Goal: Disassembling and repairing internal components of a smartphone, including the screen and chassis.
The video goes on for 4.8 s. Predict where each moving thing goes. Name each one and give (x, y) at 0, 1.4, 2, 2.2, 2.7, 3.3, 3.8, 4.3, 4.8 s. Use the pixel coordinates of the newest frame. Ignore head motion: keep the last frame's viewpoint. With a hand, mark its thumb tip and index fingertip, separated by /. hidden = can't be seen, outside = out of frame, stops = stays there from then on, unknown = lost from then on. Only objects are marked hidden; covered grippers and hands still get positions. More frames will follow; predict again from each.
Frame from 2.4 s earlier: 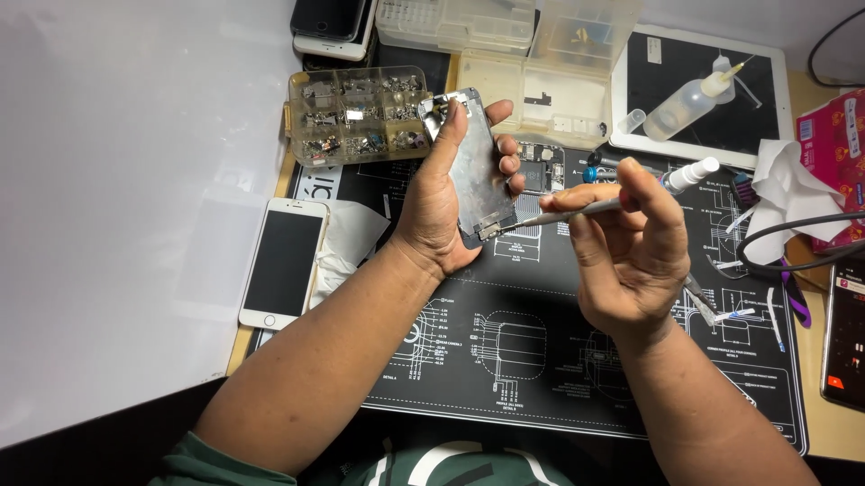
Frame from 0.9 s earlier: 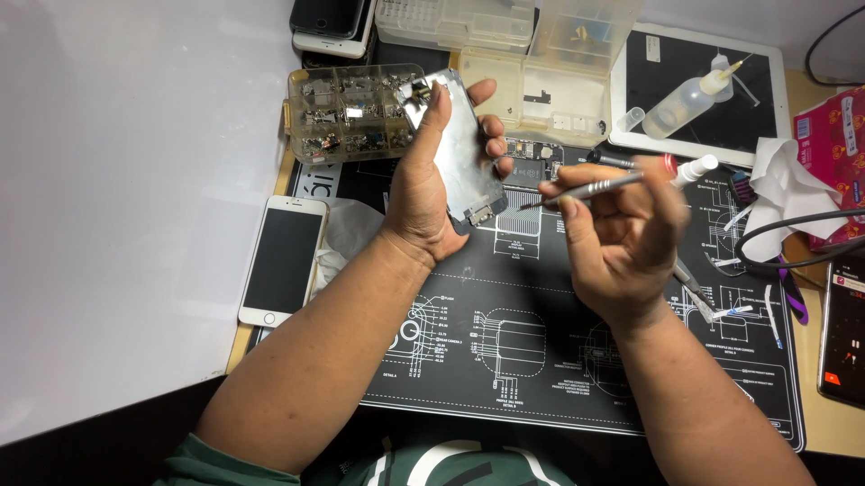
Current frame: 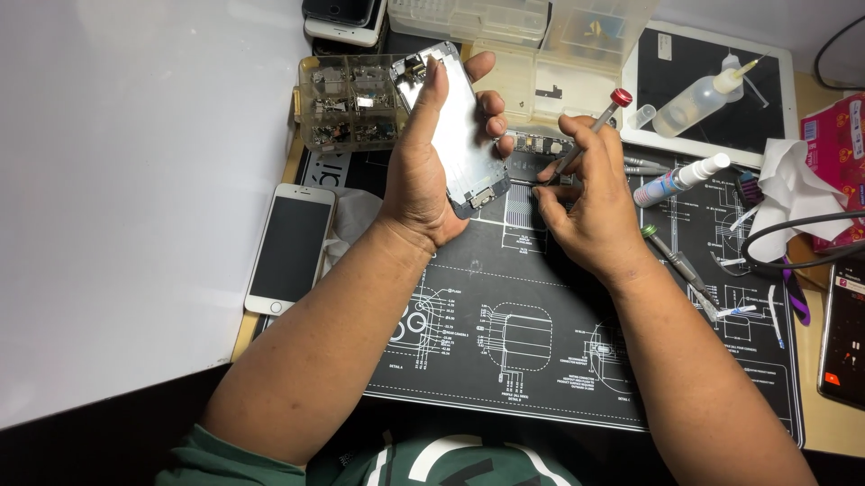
phone screen assembly with metal backplate: (454, 130) (481, 149) (438, 116) (445, 120) (469, 137) (480, 146) (489, 152) (464, 139) (453, 133)
silver screwdriver with red cap: (584, 138) (520, 278) (539, 228) (517, 231) (547, 273) (535, 272) (547, 272) (534, 282) (545, 281)
small metal bracket: (481, 197) (492, 216) hidden hidden hidden hidden hidden hidden hidden
left hand: (436, 65)/(492, 62) (474, 90)/(521, 92) (405, 59)/(465, 46) (416, 60)/(474, 51) (440, 75)/(510, 72) (458, 85)/(524, 87) (475, 91)/(539, 97) (422, 81)/(498, 71) (407, 78)/(481, 65)
right hand: (546, 188)/(561, 124) (509, 224)/(496, 216) (538, 208)/(542, 205) (523, 223)/(530, 218) (504, 232)/(505, 219) (499, 234)/(490, 225) (510, 238)/(518, 230) (497, 247)/(489, 206) (495, 258)/(481, 204)

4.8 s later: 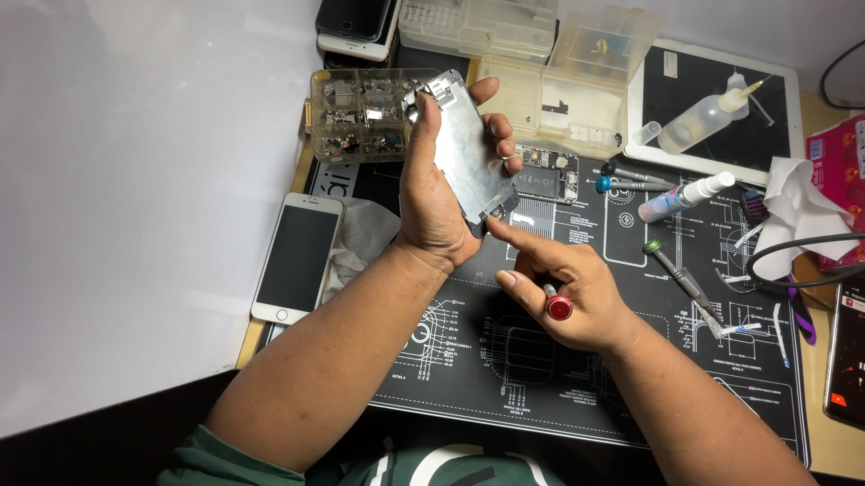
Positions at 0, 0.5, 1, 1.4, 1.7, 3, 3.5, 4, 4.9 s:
phone screen assembly with metal backplate: (466, 153) (468, 153) (487, 161) (508, 179) (519, 184) (523, 187) (512, 189) (524, 168) (593, 121)
silver screwdriver with red cap: (554, 300) (575, 273) (542, 295) (541, 292) (546, 287) (546, 288) (646, 249) (624, 212) (637, 210)
left hand: (423, 100)/(496, 87) (426, 103)/(501, 88) (458, 105)/(527, 103) (499, 119)/(560, 134) (515, 132)/(574, 146) (497, 128)/(574, 150) (509, 140)/(569, 135) (554, 154)/(543, 124) (555, 194)/(548, 143)
right hand: (505, 275)/(492, 222) (512, 268)/(493, 229) (500, 263)/(495, 238) (503, 268)/(504, 255) (502, 271)/(511, 264) (506, 267)/(514, 269) (580, 227)/(587, 223) (568, 222)/(564, 215) (611, 190)/(616, 178)

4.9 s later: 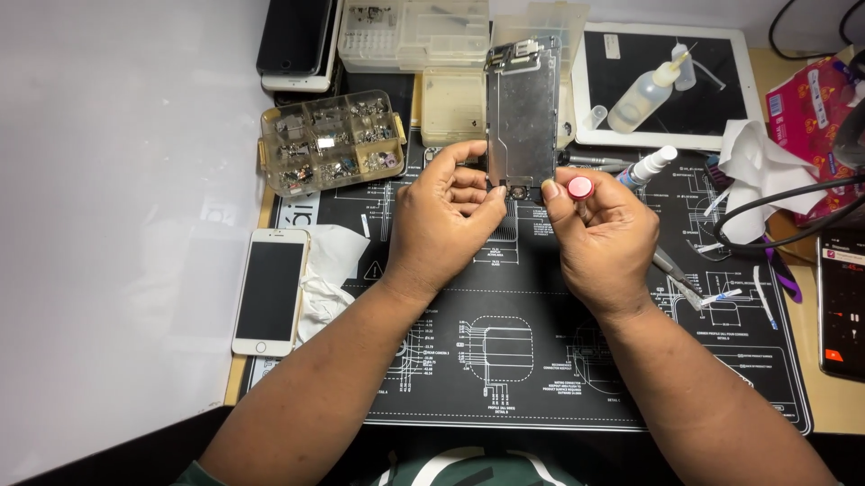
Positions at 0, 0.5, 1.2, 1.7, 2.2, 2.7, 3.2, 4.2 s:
phone screen assembly with metal backplate: (522, 119) (523, 118) (523, 119) (514, 124) (513, 123) (505, 127) (513, 122) (491, 138)
silver screwdriver with red cap: (581, 197) (585, 195) (580, 196) (563, 207) (560, 210) (547, 223) (564, 211) (591, 189)
left hand: (498, 194)/(483, 146) (494, 191)/(485, 147) (500, 192)/(486, 149) (497, 195)/(483, 153) (493, 199)/(491, 211) (483, 200)/(486, 214) (485, 200)/(490, 213) (501, 188)/(505, 177)
right hand: (552, 181)/(557, 169) (556, 182)/(560, 168) (553, 183)/(557, 169) (546, 190)/(551, 176) (540, 195)/(543, 182) (530, 201)/(529, 190) (542, 194)/(544, 184) (543, 189)/(543, 177)

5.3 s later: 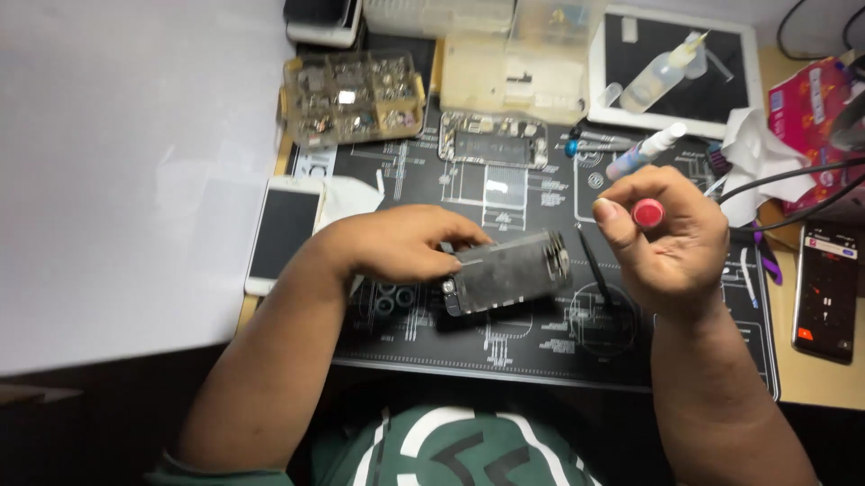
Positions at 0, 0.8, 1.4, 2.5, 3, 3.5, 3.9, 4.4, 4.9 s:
phone screen assembly with metal backplate: (507, 273) (477, 302) (479, 305) (482, 306) (482, 308) (487, 308) (488, 296) (498, 295) (498, 296)
silver screwdriver with red cap: (647, 216) (483, 278) (465, 278) (462, 275) (468, 271) (466, 272) (517, 225) (554, 214) (548, 213)
left hand: (455, 261)/(496, 255) (423, 302)/(439, 290) (422, 302)/(432, 304) (426, 300)/(428, 311) (426, 300)/(427, 310) (428, 298)/(431, 305) (430, 285)/(431, 283) (404, 277)/(424, 296) (414, 264)/(426, 293)
right hand: (601, 206)/(604, 206) (476, 280)/(466, 262) (470, 282)/(460, 264) (471, 279)/(462, 262) (468, 277)/(460, 262) (469, 277)/(459, 262) (502, 239)/(500, 236) (536, 223)/(537, 213) (533, 222)/(536, 215)

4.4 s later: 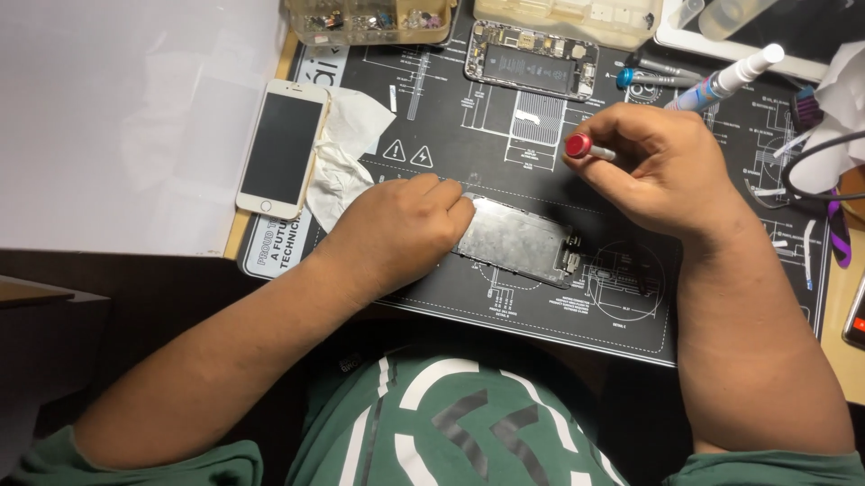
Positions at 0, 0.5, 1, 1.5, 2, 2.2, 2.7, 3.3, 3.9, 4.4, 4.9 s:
silver screwdriver with red cap: (595, 150) (587, 148) (589, 147) (602, 141) (735, 183) (758, 282) (653, 266) (639, 260) (620, 267) (614, 258) (612, 260)
left hand: (411, 209)/(431, 232) (423, 195)/(434, 229) (447, 205)/(438, 214) (470, 229)/(473, 212) (519, 283)/(531, 189) (523, 277)/(530, 193) (511, 275)/(523, 187) (486, 266)/(524, 180) (477, 265)/(522, 177) (451, 228)/(501, 169) (449, 191)/(488, 165)
right hand: (571, 159)/(574, 147) (567, 158)/(572, 150) (569, 157)/(577, 149) (584, 146)/(582, 140) (714, 216)/(703, 204) (714, 274)/(734, 254) (632, 270)/(723, 251) (620, 267)/(700, 243) (601, 276)/(657, 260) (621, 266)/(651, 241) (612, 268)/(656, 240)

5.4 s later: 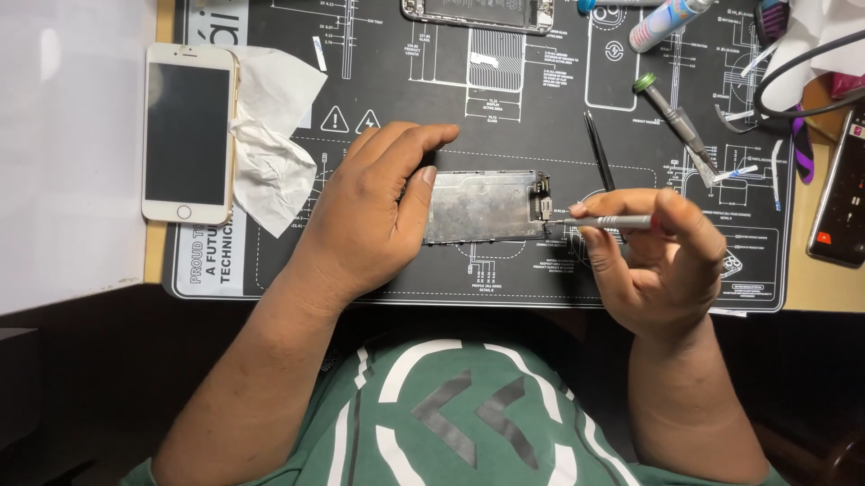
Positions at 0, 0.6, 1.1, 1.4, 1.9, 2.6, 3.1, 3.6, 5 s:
silver screwdriver with red cap: (615, 221) (686, 189) (726, 1) outside outside outside outside outside (637, 194)
left hand: (420, 174)/(453, 134) (432, 180)/(458, 140) (476, 102)/(486, 109) (497, 1)/(490, 22) (532, 77)/(530, 55) (435, 36)/(444, 38) (433, 35)/(447, 30) (477, 89)/(472, 97) (537, 190)/(539, 187)
right hand: (594, 231)/(669, 198) (638, 204)/(804, 155) (640, 62)/(651, 38) outside (606, 2)/outside (605, 0)/outside (604, 8)/outside (667, 36)/outside (605, 212)/(712, 155)

